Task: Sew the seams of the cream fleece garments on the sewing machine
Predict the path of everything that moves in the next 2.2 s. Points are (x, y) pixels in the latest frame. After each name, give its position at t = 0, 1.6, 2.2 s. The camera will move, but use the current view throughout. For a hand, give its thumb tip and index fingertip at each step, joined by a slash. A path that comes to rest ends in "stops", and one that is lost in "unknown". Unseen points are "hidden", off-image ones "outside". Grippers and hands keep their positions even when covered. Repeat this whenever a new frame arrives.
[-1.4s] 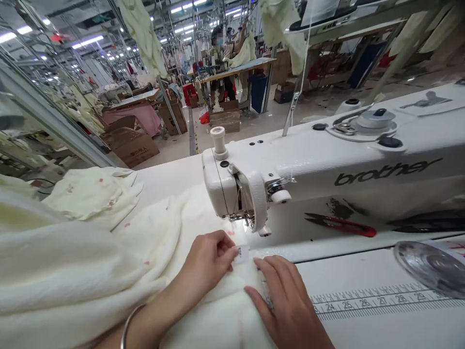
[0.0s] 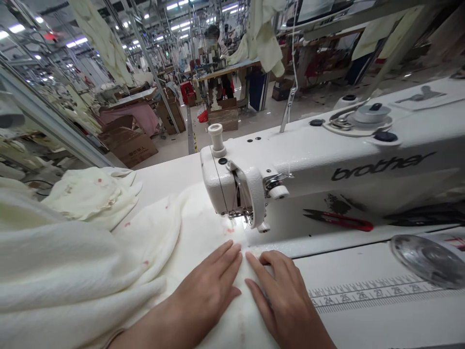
cream fleece garment: (124, 271) (119, 256) (117, 259)
small white printed label: (243, 249) (235, 228) (231, 226)
left hand: (238, 284)/(244, 257) (230, 269)/(235, 239) (227, 267)/(233, 235)

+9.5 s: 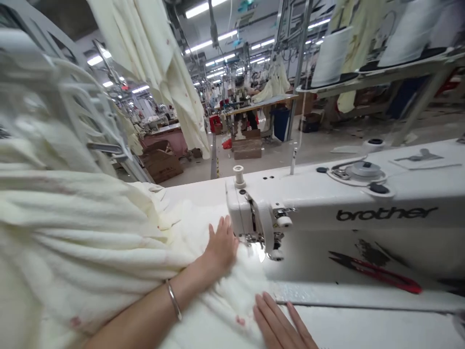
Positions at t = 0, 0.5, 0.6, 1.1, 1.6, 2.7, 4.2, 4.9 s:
cream fleece garment: (124, 252) (135, 274) (135, 274) (135, 274) (135, 274) (176, 254) (169, 252) (167, 253)
small white printed label: hidden hidden hidden (246, 300) (256, 285) (260, 276) (259, 274) (261, 277)
left hand: (239, 237)/(242, 227) (136, 153)/(134, 148) (135, 154)/(136, 150) (255, 309)/(260, 322) (248, 279)/(246, 285) (253, 269)/(251, 274) (245, 290)/(256, 273) (246, 313)/(262, 287)

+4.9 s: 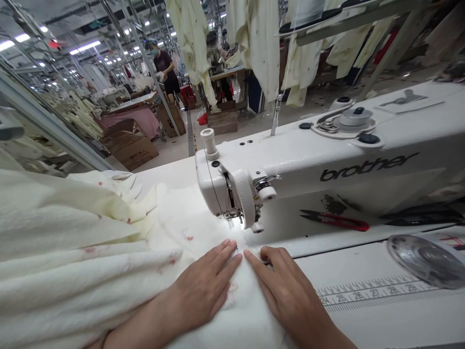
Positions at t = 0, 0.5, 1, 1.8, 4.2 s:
cream fleece garment: (124, 257) (125, 255) (121, 244) (121, 244) hidden
small white printed label: (240, 249) (241, 241) (231, 227) (229, 229) hidden
left hand: (228, 285)/(242, 257) (229, 284)/(242, 256) (216, 263)/(228, 242) (216, 259)/(229, 238) unknown
right hand: (265, 265)/(247, 251) (266, 244)/(249, 241) (257, 236)/(238, 229) (264, 250)/(234, 231) unknown

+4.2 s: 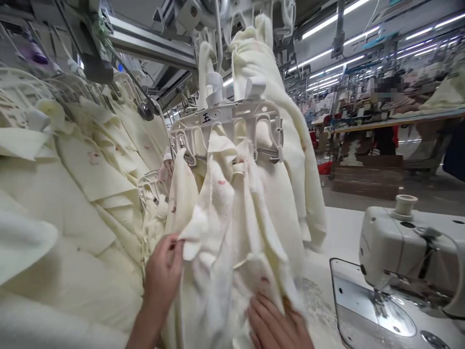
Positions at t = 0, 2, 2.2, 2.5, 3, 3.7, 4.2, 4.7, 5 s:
cream fleece garment: (229, 247) (225, 250) (230, 250) (241, 239) (241, 232) (257, 235) (271, 227) stops

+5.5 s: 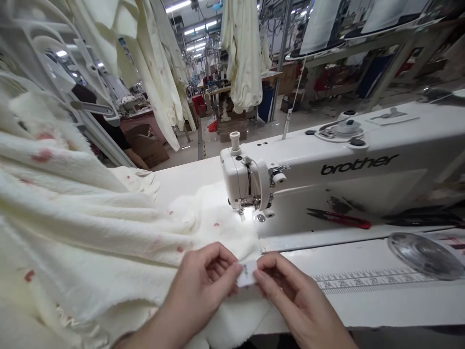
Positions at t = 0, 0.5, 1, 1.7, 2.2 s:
cream fleece garment: (124, 242) (151, 233) (164, 232) (165, 234) (157, 238)
small white printed label: (247, 274) (248, 250) (249, 236) stops
left hand: (240, 256)/(234, 267) (229, 223)/(233, 226) (247, 231)/(244, 237) (244, 234)/(242, 239) (241, 259)/(250, 243)
right hand: (257, 272)/(253, 276) (266, 275)/(262, 280) (261, 268)/(260, 243) stops

